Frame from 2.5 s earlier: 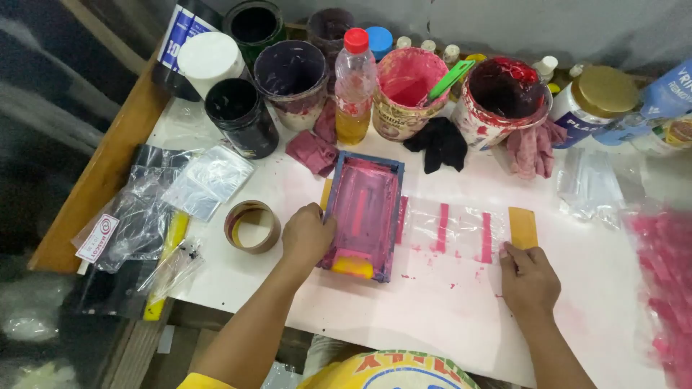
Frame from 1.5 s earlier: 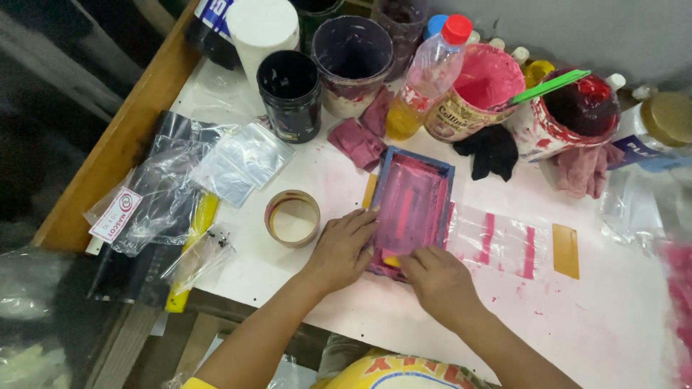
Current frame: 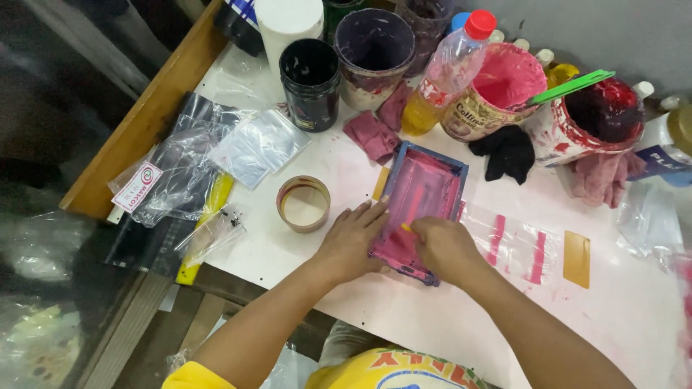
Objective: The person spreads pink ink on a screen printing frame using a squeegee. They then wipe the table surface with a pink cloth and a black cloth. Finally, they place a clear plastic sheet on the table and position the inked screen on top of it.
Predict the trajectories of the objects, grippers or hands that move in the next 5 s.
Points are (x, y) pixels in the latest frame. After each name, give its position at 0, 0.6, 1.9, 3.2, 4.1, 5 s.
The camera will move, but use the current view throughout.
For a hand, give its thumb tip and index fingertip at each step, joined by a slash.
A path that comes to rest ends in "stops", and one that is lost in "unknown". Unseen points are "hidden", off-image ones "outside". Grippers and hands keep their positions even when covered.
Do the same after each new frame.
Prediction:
yellow squeegee: (408, 231) (417, 239) (407, 241) (433, 163) (400, 258) (407, 189)
left hand: (382, 270)/(387, 215) (384, 271)/(387, 214) (385, 269)/(387, 214) (386, 270)/(387, 215) (385, 269)/(388, 217) (390, 272)/(381, 201)
right hand: (420, 245)/(414, 239) (432, 244)/(420, 239) (423, 251)/(415, 246) (445, 171)/(442, 170) (412, 264)/(410, 265) (418, 196)/(416, 193)

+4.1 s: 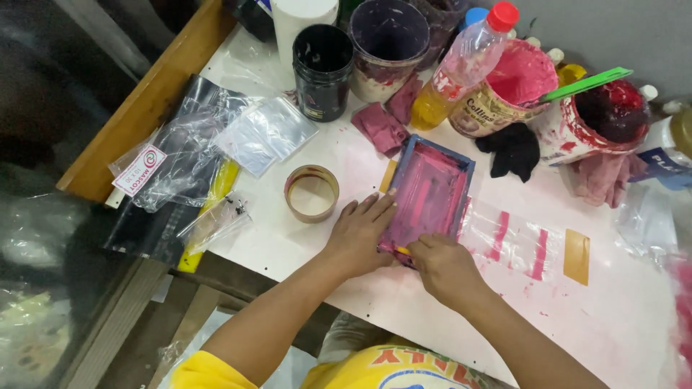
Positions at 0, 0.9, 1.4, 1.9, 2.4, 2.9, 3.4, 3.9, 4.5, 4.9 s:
yellow squeegee: (403, 251) (411, 182) (392, 238) (425, 235) (436, 175) (442, 159) (427, 182) (422, 229) (435, 164) (435, 157)
left hand: (391, 260)/(395, 208) (396, 263)/(389, 192) (392, 263)/(387, 192) (390, 262)/(388, 191) (392, 263)/(390, 191) (392, 264)/(395, 204) stops
right hand: (416, 256)/(414, 258) (423, 189)/(421, 186) (399, 246)/(401, 243) (435, 234)/(431, 231) (437, 188)/(443, 188) (451, 170)/(452, 170) (437, 181)/(433, 186) (433, 236)/(429, 230) (442, 174)/(444, 174) (448, 163)/(442, 160)

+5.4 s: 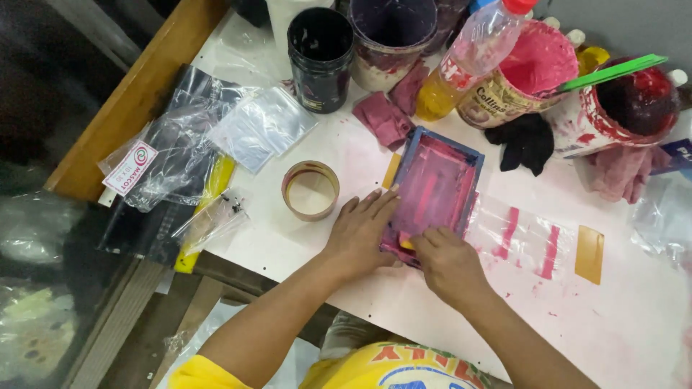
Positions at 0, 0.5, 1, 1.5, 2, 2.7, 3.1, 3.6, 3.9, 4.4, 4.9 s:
yellow squeegee: (408, 243) (443, 199) (451, 158) (450, 159) (439, 154) (406, 246) (430, 215) (452, 161) (451, 157) (433, 148) (403, 245)
right hand: (419, 251)/(417, 252) (454, 207)/(449, 199) (452, 170)/(458, 168) (452, 170)/(457, 168) (452, 157)/(447, 163) (411, 250)/(414, 255) (430, 218)/(422, 210) (448, 174)/(456, 172) (448, 172)/(457, 170) (446, 154)/(443, 154) (414, 253)/(412, 253)

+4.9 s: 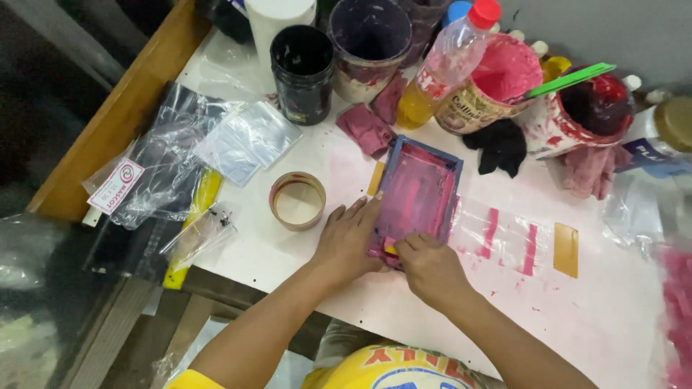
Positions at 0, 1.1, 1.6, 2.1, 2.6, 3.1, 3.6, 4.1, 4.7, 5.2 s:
blue screen printing frame: (416, 203) (417, 210) (411, 211) (416, 210) (416, 206) (327, 191) (309, 191) (313, 189) stops
yellow squeegee: (391, 249) (295, 256) stops
clear plastic sheet with pink stripes: (488, 233) (488, 233) (488, 233) (505, 238) (508, 241) (489, 239) (486, 242) (489, 245) (491, 244) (501, 250)
left hand: (380, 266)/(380, 198) (376, 210)/(365, 191) (382, 209)/(367, 203) (374, 208)/(372, 212) (380, 200)/(372, 201) (277, 191)/(273, 199) (258, 189)/(255, 196) (261, 185)/(257, 189) (285, 177)/(265, 183) (274, 167)/(241, 159)
right hand: (403, 256)/(401, 256) (541, 279)/(548, 268) (536, 274)/(534, 264) (532, 275)/(535, 262) (533, 273)/(536, 262) (535, 272)/(536, 261) (541, 270)/(537, 265) (543, 271)/(538, 267) (545, 273)/(542, 267) (556, 277)/(557, 266)

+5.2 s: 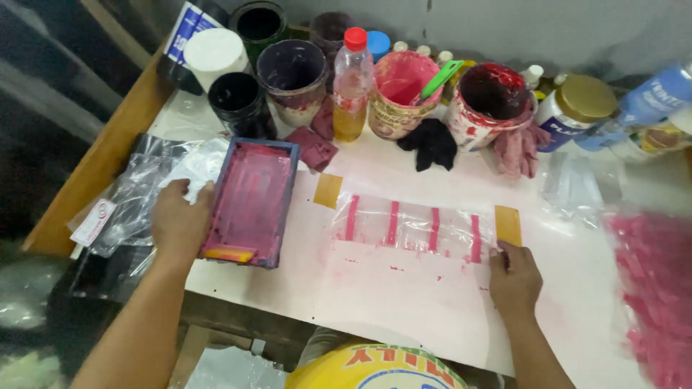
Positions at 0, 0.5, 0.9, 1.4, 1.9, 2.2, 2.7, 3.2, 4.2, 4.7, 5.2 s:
clear plastic sheet with pink stripes: (414, 228) (417, 227) (422, 226) (444, 229) (486, 228) (527, 242) (624, 257) (680, 310) hidden hidden hidden
left hand: (208, 184)/(187, 183) (348, 253)/(343, 237) (345, 248)/(340, 232) (346, 249)/(341, 233) (472, 301)/(474, 291) (469, 234)/(490, 238) (574, 190)/(595, 198) (624, 187)/(605, 193) (347, 257)/(343, 235) (337, 261)/(332, 247) (337, 260)/(334, 248)
right hand: (497, 254)/(499, 243) (499, 225)/(498, 217) (500, 223)/(494, 224) (544, 237)/(538, 234) (591, 242)/(591, 233) (645, 269)/(643, 258) outside outside (484, 278)/(484, 268) (454, 272)/(453, 262) (370, 216)/(368, 205)

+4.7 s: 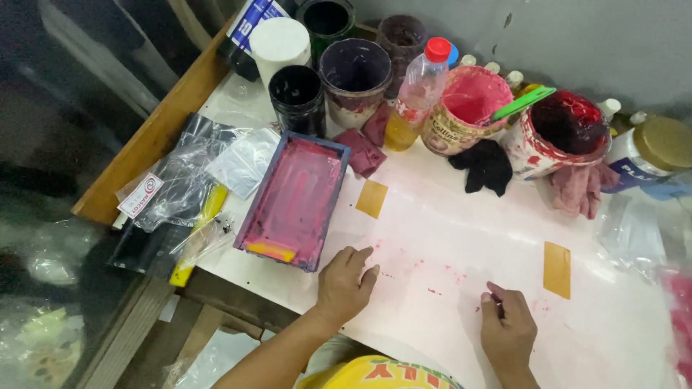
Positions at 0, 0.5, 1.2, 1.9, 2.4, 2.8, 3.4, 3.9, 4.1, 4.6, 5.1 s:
dark pink cloth: (362, 153) (362, 153) (414, 189) (438, 254) (567, 322) (403, 267) (458, 311) (462, 312) (456, 306) (370, 269) (388, 278)
left hand: (373, 266)/(370, 251) (374, 265)/(371, 252) (372, 263)/(370, 250) (370, 262)/(366, 249) (369, 265)/(364, 253) (378, 266)/(372, 250) (439, 306)/(451, 288) (451, 307)/(454, 300) (444, 310)/(455, 291) (265, 267)/(259, 248) (272, 271)/(264, 237)
right hand: (490, 297)/(489, 286) (410, 225)/(408, 214) (411, 198)/(414, 192) (398, 307)/(425, 254) (517, 349)/(556, 322) (394, 305)/(389, 281) (460, 318)/(456, 300) (461, 301)/(471, 317) (454, 307)/(455, 297) (375, 281)/(364, 274) (394, 295)/(390, 281)

